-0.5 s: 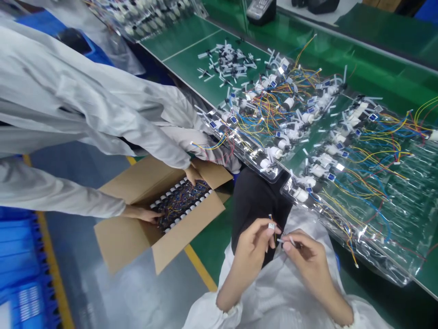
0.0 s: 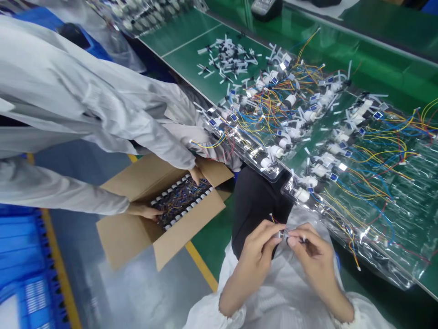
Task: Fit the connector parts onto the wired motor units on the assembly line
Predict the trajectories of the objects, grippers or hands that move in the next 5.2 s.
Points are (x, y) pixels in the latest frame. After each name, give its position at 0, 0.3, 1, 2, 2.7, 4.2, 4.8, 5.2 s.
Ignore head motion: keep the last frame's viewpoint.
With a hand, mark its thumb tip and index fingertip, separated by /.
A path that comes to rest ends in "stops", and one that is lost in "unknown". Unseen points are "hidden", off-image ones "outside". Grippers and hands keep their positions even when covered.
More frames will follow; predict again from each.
white and black wired motor unit: (280, 238) (281, 237) (284, 243) (280, 238) (283, 251) hidden outside outside
left hand: (279, 235)/(292, 229) (281, 237)/(289, 234) (288, 241)/(291, 240) (280, 237)/(288, 242) (282, 250)/(287, 255) outside/(357, 312) outside outside
right hand: (289, 239)/(286, 237) (289, 240)/(286, 238) (294, 240)/(291, 244) (293, 238)/(286, 243) (294, 249)/(288, 260) unknown

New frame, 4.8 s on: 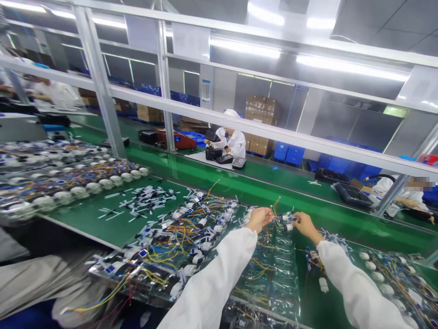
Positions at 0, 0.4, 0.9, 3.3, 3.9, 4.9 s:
right hand: (289, 219)/(291, 214) (288, 221)/(289, 216) (282, 225)/(283, 219) (340, 217)/(336, 218) (346, 216)/(345, 219) outside

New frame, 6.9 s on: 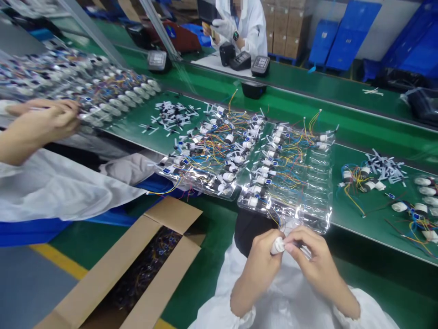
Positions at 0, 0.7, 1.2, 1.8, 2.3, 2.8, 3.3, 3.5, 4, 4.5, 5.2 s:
white and black wired motor unit: (277, 246) (279, 258) (286, 252) (295, 249) (292, 254) (292, 254) (294, 261) (292, 262) (302, 264) (292, 264) (287, 260)
black connector with white tubes: (289, 243) (288, 256) (297, 249) (303, 248) (298, 249) (308, 241) (310, 253) (310, 257) (313, 263) (302, 260) (295, 260)
left hand: (279, 247)/(284, 253) (282, 260)/(282, 270) (294, 252)/(287, 268) (278, 260)/(292, 254) (274, 252)/(283, 251) (298, 257)/(296, 251) (286, 249)/(288, 242) (281, 251)/(275, 243) (275, 260)/(272, 252) (286, 254)/(290, 249) (287, 258)/(291, 253)
right hand: (287, 244)/(284, 249) (297, 255)/(283, 261) (294, 247)/(294, 255) (306, 245)/(300, 253) (298, 250)/(292, 259) (313, 242)/(314, 234) (317, 250)/(317, 247) (319, 253)/(319, 251) (315, 255)/(314, 258) (305, 251)/(301, 251) (292, 259)/(288, 260)

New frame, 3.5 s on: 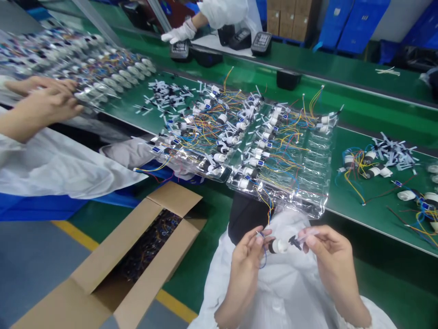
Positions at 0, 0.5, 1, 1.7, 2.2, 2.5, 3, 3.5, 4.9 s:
white and black wired motor unit: (279, 246) (287, 248) (277, 248) (271, 244) (273, 244) (273, 244) (271, 244) (270, 242) (272, 236)
black connector with white tubes: (296, 242) (300, 248) (288, 245) (280, 244) hidden hidden hidden hidden hidden
left hand: (267, 234)/(265, 227) (258, 242)/(258, 235) (271, 237)/(277, 233) (272, 242)/(276, 236) (270, 241)/(281, 236) (267, 241)/(282, 235) (265, 243)/(280, 238) (272, 239)/(271, 240) (272, 234)/(274, 238)
right hand: (307, 238)/(308, 236) (302, 240)/(301, 243) (292, 235)/(289, 236) (277, 243)/(273, 243) (282, 243)/(274, 246) (283, 242)/(275, 248) (276, 241)/(272, 250) (279, 242)/(276, 246) (281, 235)/(277, 241)

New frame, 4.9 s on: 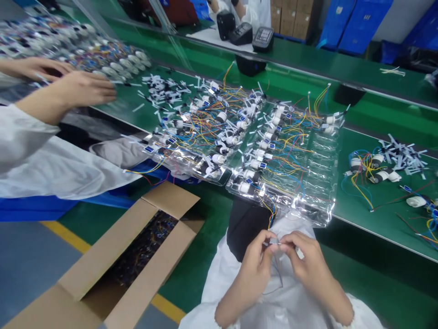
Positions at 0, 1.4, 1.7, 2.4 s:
white and black wired motor unit: (275, 245) (305, 256) (337, 219) (330, 136)
black connector with white tubes: hidden (322, 272) (366, 199) (343, 133)
left hand: (274, 243)/(277, 246) (289, 263)/(290, 262) unknown
right hand: (284, 244)/(281, 251) (319, 258)/(318, 266) (382, 185)/(368, 189) (353, 115)/(346, 120)

